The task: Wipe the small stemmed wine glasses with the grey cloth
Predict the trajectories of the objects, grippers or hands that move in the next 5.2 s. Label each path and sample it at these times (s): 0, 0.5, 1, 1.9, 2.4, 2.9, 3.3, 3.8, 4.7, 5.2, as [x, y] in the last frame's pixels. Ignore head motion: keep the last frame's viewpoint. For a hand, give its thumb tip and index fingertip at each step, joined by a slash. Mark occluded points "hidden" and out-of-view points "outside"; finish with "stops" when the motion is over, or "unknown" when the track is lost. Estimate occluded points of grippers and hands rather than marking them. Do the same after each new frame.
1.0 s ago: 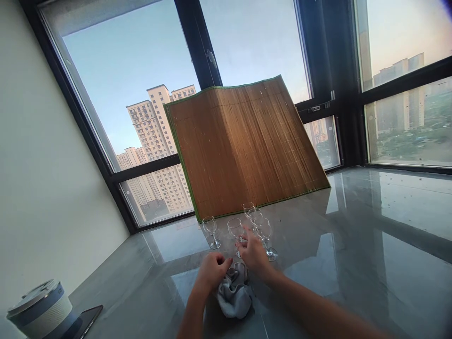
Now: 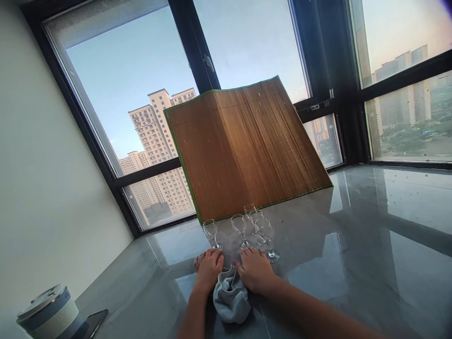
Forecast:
grey cloth: [231, 299] [231, 299] [231, 299] [234, 267] [235, 256] [235, 252] [231, 251] [236, 247] [233, 247] [230, 246]
small stemmed wine glass: [213, 235] [210, 239] [209, 239] [207, 246] [218, 247] stops
left hand: [221, 256]/[223, 253] [205, 247]/[201, 244] [210, 245]/[206, 239] [214, 246]/[205, 237] [224, 256]/[220, 239] [230, 257]/[225, 239] [229, 255]/[223, 238] [229, 256]/[224, 238] [227, 253]/[221, 238] [226, 252]/[220, 237]
right hand: [235, 259]/[238, 255] [239, 255]/[239, 247] [229, 261]/[229, 251] [235, 280]/[226, 252] [240, 259]/[230, 231] [245, 254]/[234, 233] [240, 246]/[236, 227] [242, 247]/[237, 231] [242, 247]/[237, 231] [244, 254]/[238, 230]

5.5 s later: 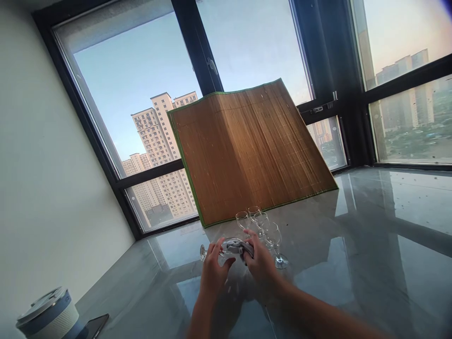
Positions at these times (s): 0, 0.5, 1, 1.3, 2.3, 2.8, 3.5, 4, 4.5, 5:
grey cloth: [239, 249] [238, 254] [238, 246] [239, 242] [270, 238] [292, 225] [284, 231] stops
small stemmed wine glass: [222, 249] [225, 254] [221, 251] [218, 255] [232, 247] [249, 250] [256, 240] [252, 237] [251, 234] [251, 233]
left hand: [231, 257]/[225, 239] [238, 267]/[234, 245] [231, 252]/[228, 241] [217, 244]/[219, 241] [233, 251]/[227, 244] [249, 252]/[241, 248] [257, 246]/[248, 237] [260, 252]/[252, 237] stops
right hand: [246, 250]/[243, 232] [244, 251]/[238, 240] [241, 241]/[241, 224] [244, 240]/[245, 218] [282, 241]/[292, 208] [293, 220]/[295, 208] [290, 234]/[279, 215] stops

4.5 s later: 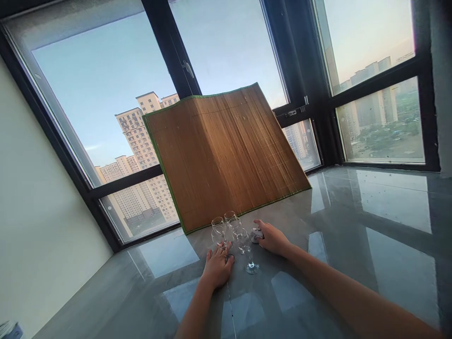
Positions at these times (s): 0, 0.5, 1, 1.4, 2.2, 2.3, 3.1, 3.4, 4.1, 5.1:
small stemmed wine glass: [220, 232] [219, 232] [206, 237] [189, 245] [186, 247] stops
small stemmed wine glass: [222, 244] [221, 244] [210, 248] [195, 254] [183, 265] [179, 265] stops
small stemmed wine glass: [247, 250] [247, 250] [247, 250] [247, 250] [247, 250] [247, 250] [247, 250] [245, 250] [243, 249] [204, 264]
small stemmed wine glass: [232, 226] [232, 226] [232, 226] [232, 226] [232, 226] [232, 226] [232, 226] [232, 226] [232, 225] [198, 241]
small stemmed wine glass: [238, 235] [238, 235] [238, 235] [238, 235] [238, 235] [238, 235] [238, 235] [238, 235] [237, 235] [200, 250]
left hand: [232, 257]/[231, 244] [233, 257]/[230, 245] [218, 260]/[216, 249] [197, 268]/[195, 260] [185, 277]/[189, 264] [181, 279]/[184, 266] [251, 281]/[242, 256] [258, 267]/[249, 245] [255, 258]/[250, 239] [214, 276]/[218, 257]

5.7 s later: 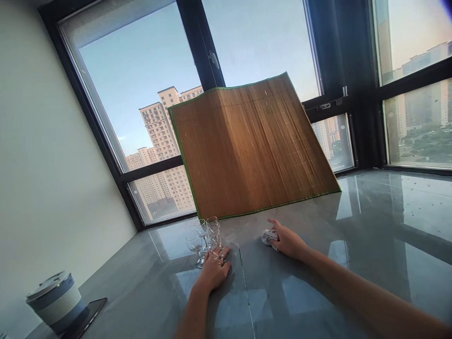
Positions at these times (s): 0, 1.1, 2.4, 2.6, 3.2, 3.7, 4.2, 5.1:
grey cloth: [269, 237] [269, 237] [269, 237] [269, 239] [265, 237] [260, 241] [256, 247] [254, 241]
small stemmed wine glass: [220, 253] [220, 254] [216, 261] [214, 267] [214, 267] [218, 268] [242, 242] [238, 243]
left hand: [228, 263]/[229, 248] [232, 264]/[228, 246] [213, 281]/[214, 269] [194, 281]/[198, 279] [205, 283]/[200, 269] [228, 265]/[217, 255] [243, 248]/[237, 234] [247, 250]/[239, 235]
right hand: [274, 240]/[268, 221] [273, 240]/[268, 222] [273, 239]/[267, 222] [272, 234]/[270, 213] [273, 242]/[263, 221] [273, 245]/[258, 218] [264, 252]/[252, 224] [255, 240]/[253, 223]

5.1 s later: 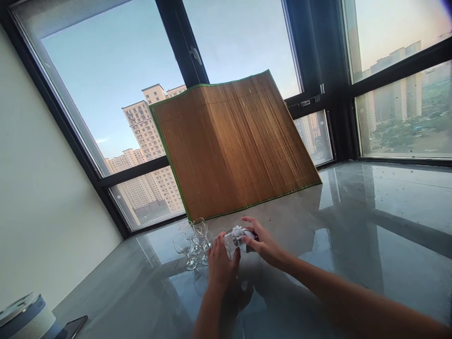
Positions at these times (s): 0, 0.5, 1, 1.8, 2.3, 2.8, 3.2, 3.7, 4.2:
grey cloth: [242, 239] [240, 245] [244, 246] [243, 244] [246, 230] [244, 244] [246, 243] [252, 235] [249, 249]
left hand: [235, 249]/[227, 234] [244, 255]/[233, 237] [247, 255]/[238, 238] [242, 248]/[236, 238] [205, 235]/[225, 236] [199, 235]/[219, 235] [202, 234]/[220, 234] [208, 233]/[221, 233] [221, 234]/[227, 234]
right hand: [242, 238]/[240, 221] [248, 255]/[236, 226] [248, 255]/[235, 229] [248, 248]/[236, 233] [249, 226]/[248, 219] [246, 248]/[241, 235] [246, 247]/[242, 234] [250, 233]/[251, 224] [247, 249]/[243, 227]

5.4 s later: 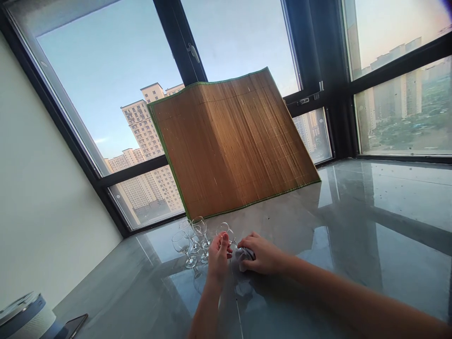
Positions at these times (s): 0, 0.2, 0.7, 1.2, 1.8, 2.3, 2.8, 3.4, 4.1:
grey cloth: [244, 258] [244, 259] [244, 259] [244, 259] [244, 260] [244, 259] [245, 252] [249, 242] [249, 242]
small stemmed wine glass: [228, 238] [228, 239] [226, 238] [229, 238] [233, 237] [236, 233] [240, 228] [247, 220] [244, 220]
left hand: [226, 233]/[229, 235] [225, 233]/[230, 237] [222, 232]/[228, 239] [227, 233]/[230, 237] [232, 234]/[231, 232] [223, 235]/[221, 237] [211, 241]/[208, 251] [207, 245]/[199, 248] [214, 240]/[211, 245]
right hand: [245, 266]/[238, 251] [244, 270]/[237, 254] [243, 271]/[238, 255] [244, 273]/[236, 252] [244, 272]/[238, 257] [245, 271]/[239, 256] [246, 264]/[241, 251] [248, 249]/[250, 240] [249, 250]/[249, 239]

